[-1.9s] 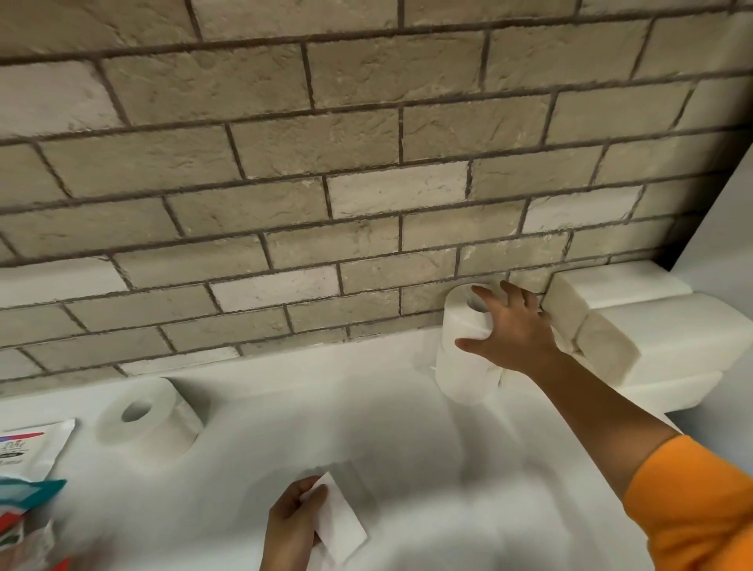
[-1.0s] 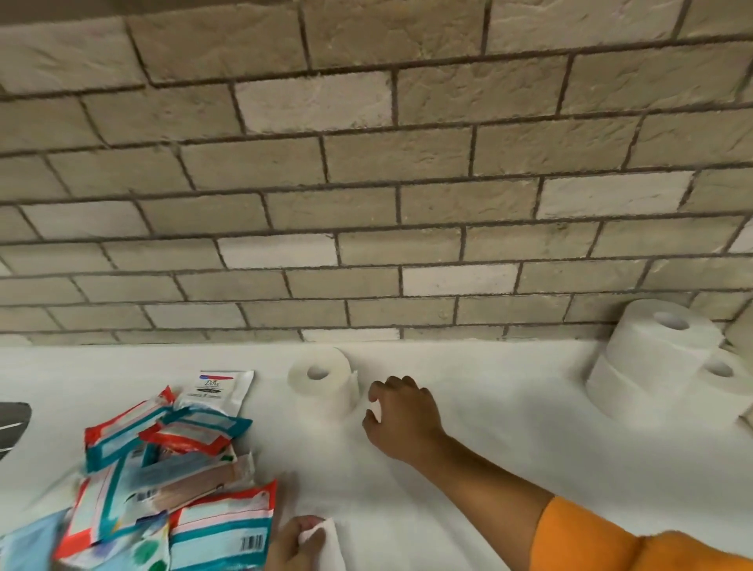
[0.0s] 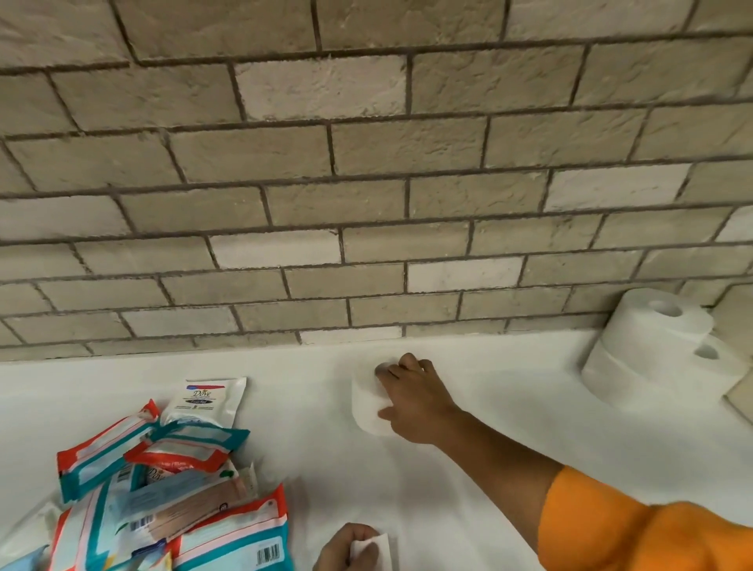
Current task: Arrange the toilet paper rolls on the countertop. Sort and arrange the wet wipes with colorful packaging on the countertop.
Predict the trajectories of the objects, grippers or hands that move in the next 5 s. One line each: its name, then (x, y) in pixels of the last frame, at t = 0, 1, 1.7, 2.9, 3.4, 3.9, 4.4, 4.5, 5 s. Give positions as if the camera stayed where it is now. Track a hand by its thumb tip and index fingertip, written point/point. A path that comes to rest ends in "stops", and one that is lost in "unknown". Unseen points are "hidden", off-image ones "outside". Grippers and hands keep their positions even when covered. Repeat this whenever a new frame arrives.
white toilet paper roll: (657, 332) (657, 332) (657, 332) (624, 331) (617, 329) (604, 332) stops
white toilet paper roll: (379, 397) (629, 372) outside (741, 335) (746, 332) outside outside outside hidden
folded white tissue: (372, 553) (690, 517) hidden hidden hidden hidden hidden hidden hidden
left hand: (378, 537)/(383, 545) (646, 485)/(651, 480) (741, 378)/(732, 381) (689, 360)/(629, 317) (697, 360)/(637, 320) (679, 373)/(630, 358) (601, 424)/(612, 415) (557, 442)/(569, 435) (304, 556)/(312, 553)
right hand: (379, 407)/(378, 369) (639, 394)/(633, 339) outside outside/(734, 307) outside/(736, 303) (750, 358)/(736, 321) (646, 401)/(628, 380) (604, 413)/(588, 395) (398, 494)/(391, 485)

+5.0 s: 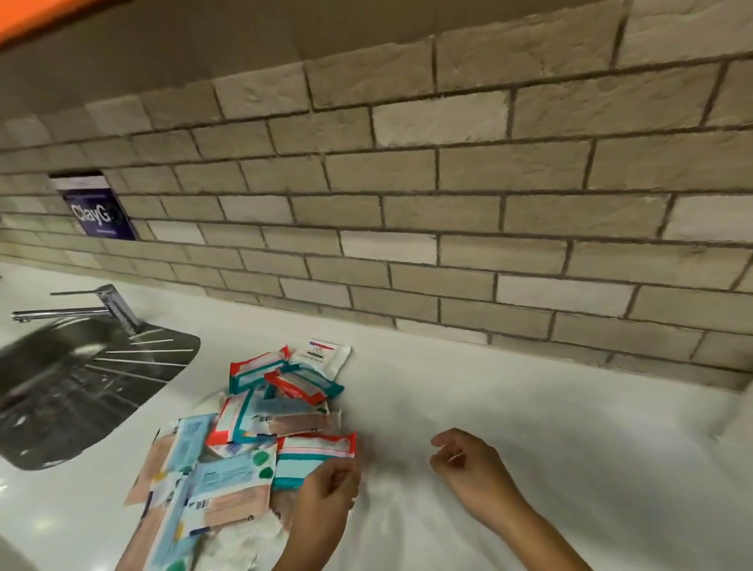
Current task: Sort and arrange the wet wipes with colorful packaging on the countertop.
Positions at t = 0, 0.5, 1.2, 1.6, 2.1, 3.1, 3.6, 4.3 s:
red and teal wipes pack: (313, 459) (313, 462) (318, 458) (321, 459) (327, 460) (419, 460) (415, 469) (434, 484)
red and teal wipes pack: (239, 416) (239, 416) (239, 416) (239, 416) (239, 416) (230, 394) (272, 396) (354, 430)
pastel pink and blue wipes pack: (229, 489) (229, 489) (249, 488) (252, 489) (238, 502) stops
left hand: (354, 480)/(359, 479) (274, 441)/(276, 436) (244, 539)/(253, 446) (246, 522)/(256, 439) (258, 454)/(253, 442) (220, 396)/(212, 405) (252, 413)/(241, 390) (311, 408)/(371, 418)
right hand: (435, 464)/(430, 454) (335, 463)/(335, 453) (331, 463)/(331, 450) (340, 463)/(339, 452) (327, 474)/(337, 453) (380, 505)/(389, 481) (419, 483)/(441, 447) (425, 514)/(432, 468)

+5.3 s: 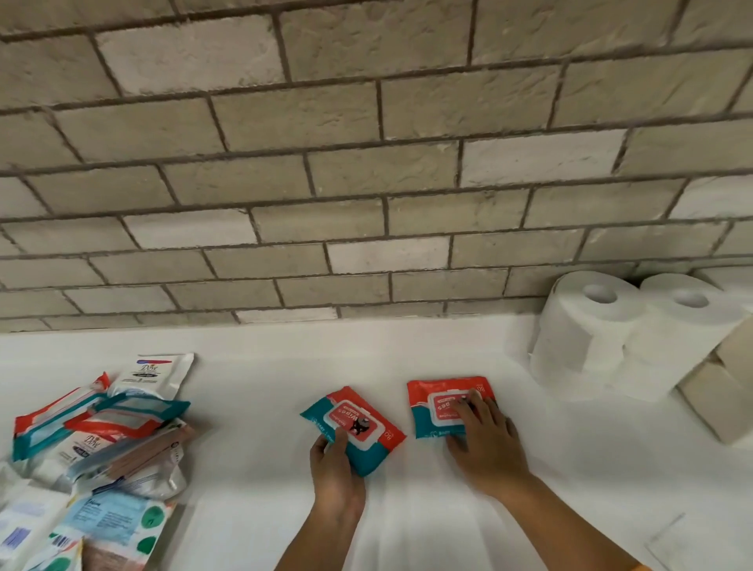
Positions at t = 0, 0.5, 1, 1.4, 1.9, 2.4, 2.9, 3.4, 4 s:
red and teal wipes pack: (451, 406) (453, 403) (473, 395) (467, 393) (473, 416) (490, 390) (496, 374) (500, 369) (500, 369)
red and teal wipes pack: (354, 429) (358, 431) (393, 404) (397, 403) (387, 407) (411, 381) (416, 373) stops
left hand: (346, 428)/(348, 424) (389, 470)/(357, 437) (420, 430)/(393, 393) (415, 432)/(371, 396) (392, 439)/(368, 395) (397, 413)/(393, 382) (428, 412)/(419, 382) (412, 416)/(401, 387) (217, 424)/(216, 409)
right hand: (451, 432)/(455, 396) (458, 452)/(449, 418) (463, 439)/(468, 412) (460, 407)/(470, 384) (471, 434)/(459, 400) (486, 406)/(494, 392) (479, 410)/(487, 380) (485, 419)/(497, 392) (306, 439)/(315, 412)

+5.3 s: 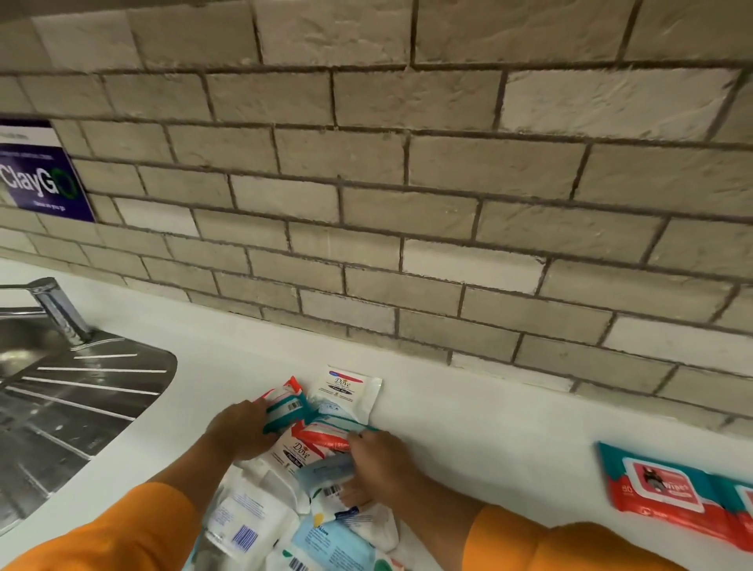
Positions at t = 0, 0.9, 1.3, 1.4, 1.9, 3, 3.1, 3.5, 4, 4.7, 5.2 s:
red and teal wipes pack: (282, 406) (305, 425) outside outside outside (652, 532) (648, 518) (656, 483) (661, 484) (671, 487) (670, 489)
red and teal wipes pack: (332, 434) outside outside outside outside outside outside outside outside outside outside
left hand: (282, 428)/(268, 409) (299, 463)/(318, 483) outside outside outside (686, 526)/(663, 507) (672, 508)/(653, 490) (670, 461)/(631, 432) (714, 526)/(665, 464) (728, 519)/(670, 464) outside/(718, 515)
right hand: (358, 455)/(357, 438) outside outside outside outside outside outside outside outside outside outside

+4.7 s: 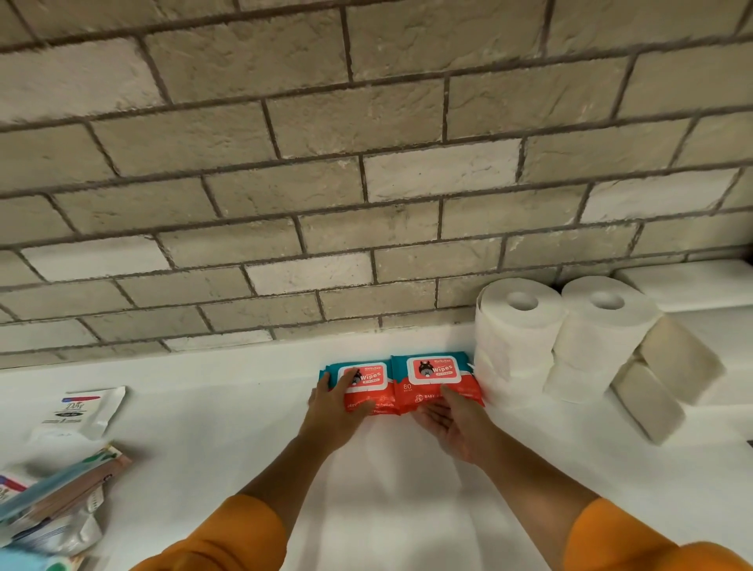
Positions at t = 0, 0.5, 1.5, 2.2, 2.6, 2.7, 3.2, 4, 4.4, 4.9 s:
red and teal wipes pack: (362, 386) (336, 398) stops
pastel pink and blue wipes pack: (61, 491) (61, 491) (61, 491) (61, 491) (62, 484) (75, 480) (68, 466) outside outside (100, 531)
pastel pink and blue wipes pack: (35, 562) (35, 562) (35, 562) (35, 562) (35, 562) (35, 562) outside outside (148, 536) (186, 564)
left hand: (376, 397)/(354, 369) (366, 427)/(352, 399) (82, 534)/(82, 532) outside (16, 514)/(17, 500) (38, 529)/(44, 490) (7, 499)/(20, 493) outside outside/(4, 545) (87, 541)/(154, 514)
right hand: (433, 383)/(428, 391) (413, 421)/(406, 429) (145, 494)/(145, 493) (49, 525)/(47, 526) (57, 502)/(55, 496) (34, 510)/(12, 503) outside/(34, 550) outside (158, 541)/(167, 546) outside

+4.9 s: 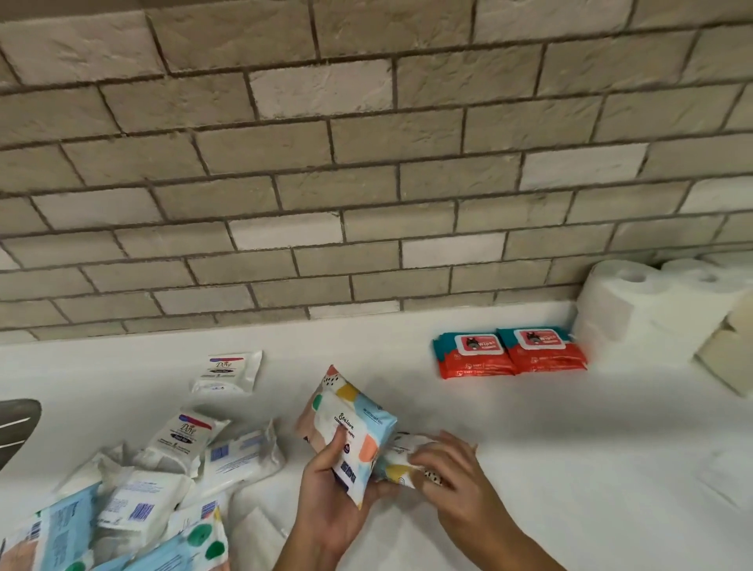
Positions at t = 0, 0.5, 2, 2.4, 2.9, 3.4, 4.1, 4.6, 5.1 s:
pastel pink and blue wipes pack: (346, 431) (383, 432) (481, 340) (483, 343) (476, 342) (478, 337) (482, 338) (487, 340) (506, 337)
pastel pink and blue wipes pack: (409, 460) (461, 422) (621, 349) (608, 336) (579, 328) (561, 331) (536, 333) (546, 331) (583, 327)
left hand: (361, 428)/(383, 421) (390, 434)/(391, 412) (495, 339)/(489, 345) (502, 356)/(489, 357) (480, 353)/(475, 357) (517, 327)/(507, 328) (489, 344)/(467, 335) (498, 348)/(475, 336) (505, 359)/(499, 355)
right hand: (421, 465)/(416, 472) (493, 459)/(502, 410) (600, 364)/(592, 352) (587, 356)/(580, 342) (561, 346)/(553, 334) (545, 326)/(540, 306) (538, 365)/(527, 332) (543, 361)/(520, 336) (545, 379)/(528, 350)

